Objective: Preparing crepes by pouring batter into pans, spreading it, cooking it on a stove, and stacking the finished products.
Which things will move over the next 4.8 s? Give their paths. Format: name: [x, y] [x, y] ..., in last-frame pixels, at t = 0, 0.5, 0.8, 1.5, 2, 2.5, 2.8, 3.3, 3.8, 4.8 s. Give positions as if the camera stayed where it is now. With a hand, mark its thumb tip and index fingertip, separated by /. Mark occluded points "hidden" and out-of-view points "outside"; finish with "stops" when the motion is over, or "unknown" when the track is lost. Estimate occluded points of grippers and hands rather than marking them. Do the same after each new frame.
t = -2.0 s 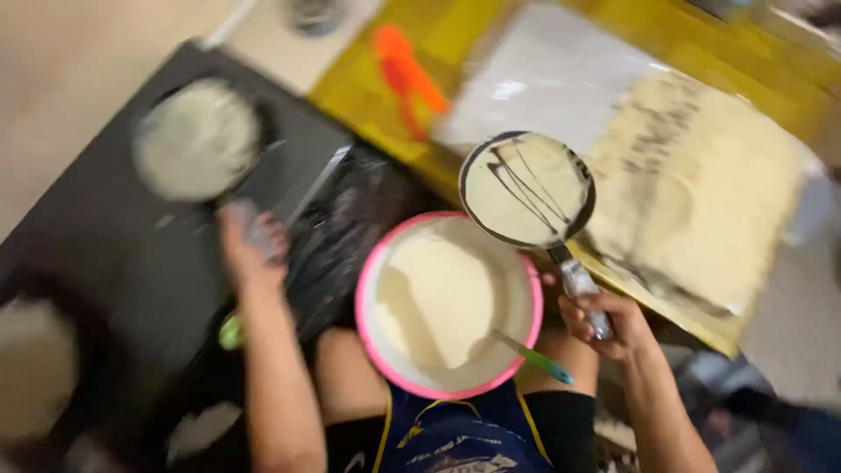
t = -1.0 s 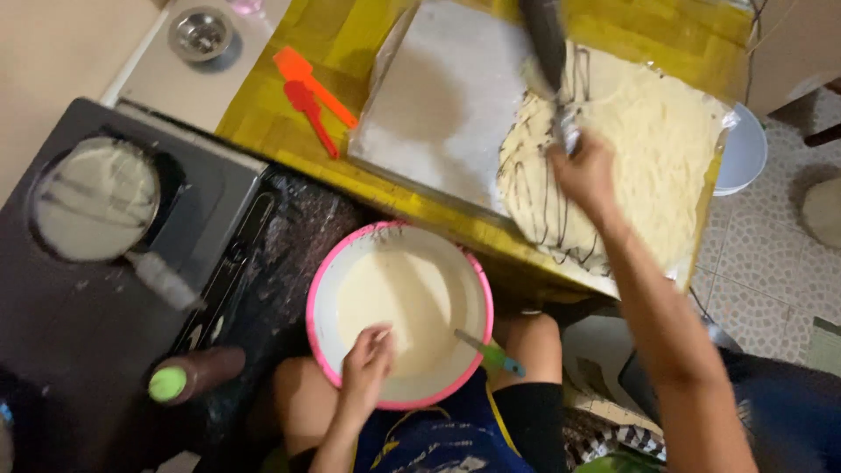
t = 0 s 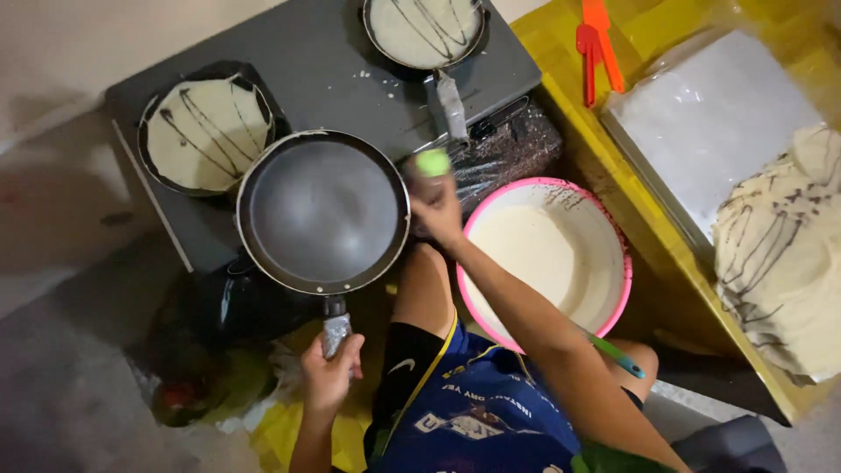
small frying pan with wrapped handle: [323, 212] [547, 262] [565, 269] [282, 169] [462, 211] [524, 247] [549, 229] [546, 212] [538, 220] [596, 264]
chocolate squeeze bottle with green cap: [430, 181] [605, 291] [622, 317] [450, 190] [412, 178] stops
ladle with green handle: [608, 351] [608, 351] [608, 351] [608, 351] [617, 335] [622, 303] [647, 309] [643, 261] [654, 239] [683, 267]
left hand: [356, 340]/[351, 336] [503, 343]/[486, 342] [519, 345]/[503, 341] [354, 300]/[350, 295] [445, 338]/[441, 332] [482, 314]/[458, 322] [489, 278]/[464, 274] [502, 258]/[488, 274] [504, 296]/[500, 314] [524, 314]/[504, 315]
right hand: [408, 203]/[432, 170] [588, 311]/[607, 267] [606, 331]/[628, 307] [431, 214]/[453, 169] [566, 311]/[571, 300] [648, 341]/[644, 332] [695, 362]/[694, 345] [672, 324]/[674, 292] [699, 313]/[692, 282] [688, 339]/[707, 313]

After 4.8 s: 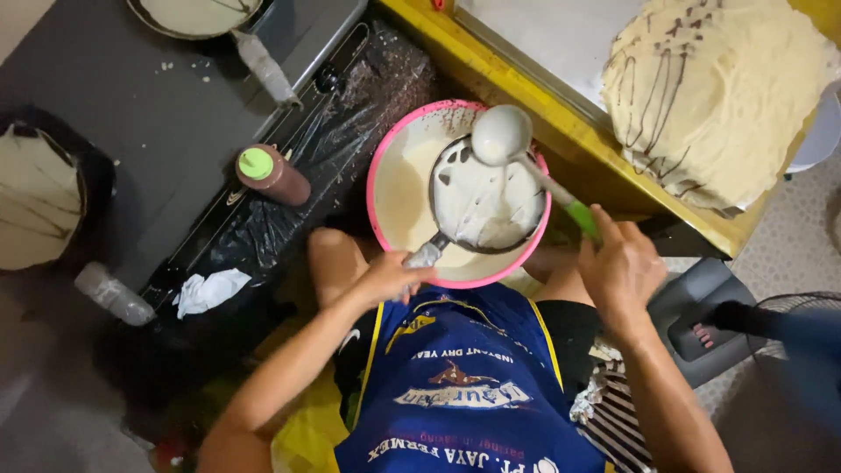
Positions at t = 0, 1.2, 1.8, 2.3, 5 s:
small frying pan with wrapped handle: [489, 194] [505, 183] [479, 193] [464, 184] hidden
small frying pan with wrapped handle: [34, 200] [34, 200] [34, 200] [34, 200] outside
ladle with green handle: [541, 177] [536, 144] [568, 182] [513, 253] [520, 280]
chocolate-striped crepe: [34, 200] [34, 200] [34, 200] [34, 200] [676, 23]
left hand: [436, 272]/[419, 278] [440, 279]/[436, 280] [422, 279]/[409, 287] [395, 272]/[372, 268] unknown
right hand: [588, 239]/[597, 208] [608, 213]/[614, 192] [622, 251]/[630, 221] [549, 275]/[546, 276] [727, 88]/[758, 43]

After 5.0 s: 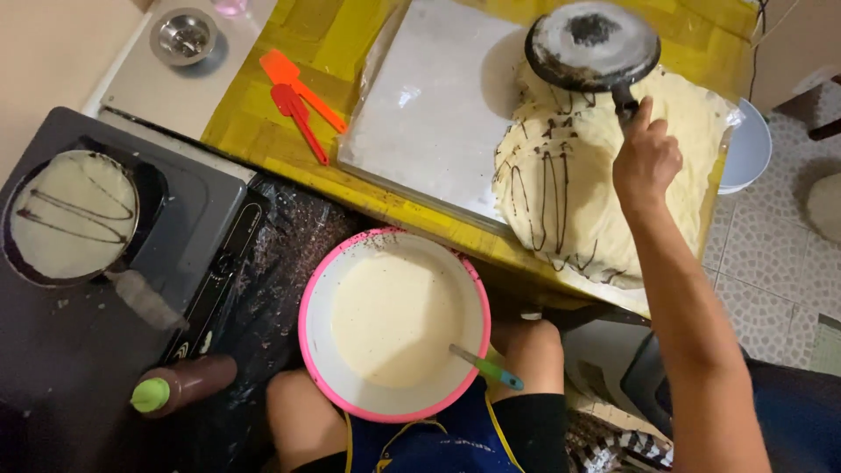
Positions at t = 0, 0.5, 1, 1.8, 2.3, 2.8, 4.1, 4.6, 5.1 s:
small frying pan with wrapped handle: [593, 46] [526, 112] [605, 227] [364, 231] outside [347, 343] outside [340, 321] [383, 302]
chocolate squeeze bottle with green cap: [187, 385] [187, 385] [187, 385] [187, 385] [158, 422] [406, 394] [209, 359] [226, 342] [226, 342]
ladle with green handle: [484, 365] [484, 365] [484, 365] [484, 365] [484, 365] [484, 365] [484, 365] [489, 332] [496, 317]
plastic-covered metal tray: [519, 131] [519, 131] [532, 141] [552, 149] stops
chocolate-striped crepe: [572, 95] [579, 88] [587, 81] stops
right hand: [639, 139]/[651, 98] [518, 254]/[511, 246] [586, 361]/[583, 344] [458, 346]/[418, 375] [219, 417]/[224, 341] [428, 396]/[421, 323] [229, 385]/[219, 327] [531, 326]/[534, 322] [566, 317]/[556, 305]

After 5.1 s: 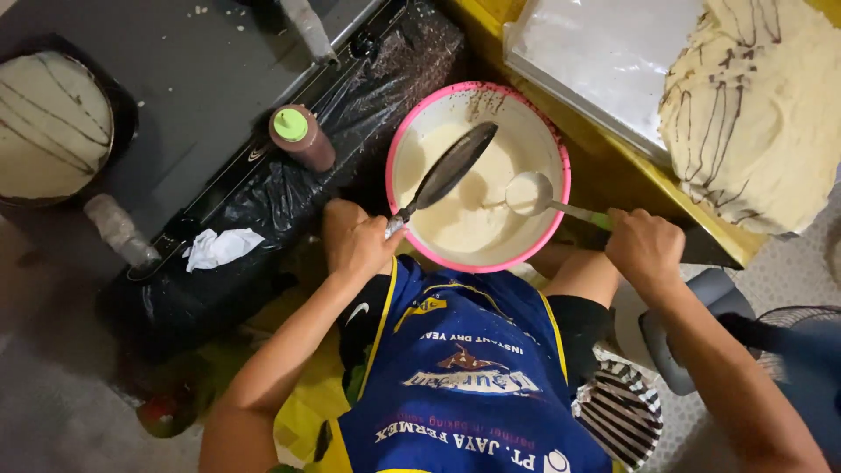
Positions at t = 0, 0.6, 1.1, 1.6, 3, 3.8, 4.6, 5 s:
small frying pan with wrapped handle: outside outside outside outside outside outside outside [679, 65]
small frying pan with wrapped handle: [453, 166] [445, 139] [445, 143] [499, 174] [480, 176] [443, 148] outside outside
ladle with green handle: [565, 209] [519, 172] [517, 150] [537, 169] [525, 242] [535, 259] stops
chocolate-striped crepe: outside outside outside outside outside outside outside [666, 79]
left hand: [406, 231]/[381, 239] [410, 202]/[402, 221] [425, 235]/[427, 251] [458, 210]/[446, 232] [401, 238]/[390, 228] [426, 239]/[411, 249] [304, 7]/[321, 31] [268, 78]/[334, 79]
right hand: [624, 234]/[615, 223] [582, 221]/[574, 188] [591, 202]/[574, 170] [585, 230]/[588, 197] [555, 270]/[555, 270] [464, 123]/[470, 104] [534, 20]/[537, 63] [684, 196]/[671, 201]

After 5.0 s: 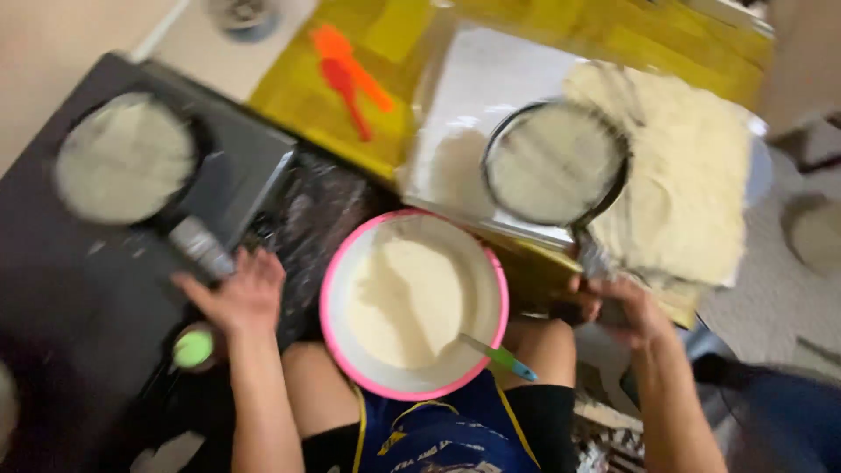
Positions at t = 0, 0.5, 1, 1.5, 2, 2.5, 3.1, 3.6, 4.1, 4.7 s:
small frying pan with wrapped handle: [556, 164] [625, 95] [623, 56] [395, 135] [325, 203] [344, 203] [168, 246] [288, 333] [416, 318] [249, 293]
chocolate squeeze bottle with green cap: [200, 347] [200, 347] [200, 347] [200, 347] [200, 347] [200, 347] [298, 334] [375, 323] [468, 373] [377, 287]
chocolate-striped crepe: [556, 164] [584, 130] [606, 102] stops
left hand: [182, 284]/[249, 259] [379, 340]/[417, 352] [465, 381]/[435, 391] [463, 287]/[434, 262] [373, 329]/[373, 323] [384, 320]/[384, 317] [265, 421]/[271, 408] [306, 463]/outside [395, 421]/[392, 438] [288, 442]/[294, 436]
right hand: [596, 281]/[587, 286] [658, 180]/[676, 148] [689, 119]/[688, 82] [467, 244]/[449, 274] [580, 130]/[589, 117] [590, 129]/[591, 132] [286, 340]/[267, 292] [367, 349]/[377, 286] [469, 382]/[467, 335] [367, 318]/[373, 266]

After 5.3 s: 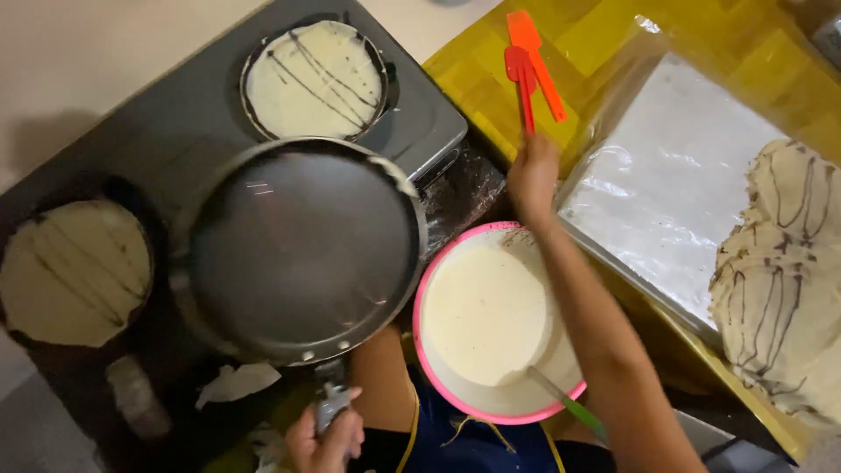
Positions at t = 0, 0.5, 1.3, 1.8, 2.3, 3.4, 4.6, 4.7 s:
small frying pan with wrapped handle: [300, 250] [459, 239] outside [543, 307] [464, 327] [513, 330] [554, 319] [562, 343]
chocolate squeeze bottle with green cap: [419, 291] [351, 282] stops
ladle with green handle: [568, 402] [568, 402] [568, 402] [568, 402] [568, 402] [605, 393] [603, 426] [605, 401]
red spatula: [520, 85] [548, 125] outside [587, 323] [517, 122] stops
left hand: [349, 419]/[355, 397] [441, 370]/[438, 385] outside [488, 458]/[489, 462] [429, 450]/[429, 457] [461, 392]/[439, 399] [506, 402]/[501, 420] [509, 392]/[499, 413]
right hand: [518, 154]/[517, 141] [579, 178]/[578, 155] outside [616, 386]/[617, 344] [547, 201]/[542, 171] [670, 447]/[671, 419] outside/[671, 456] [669, 464]/[663, 430]

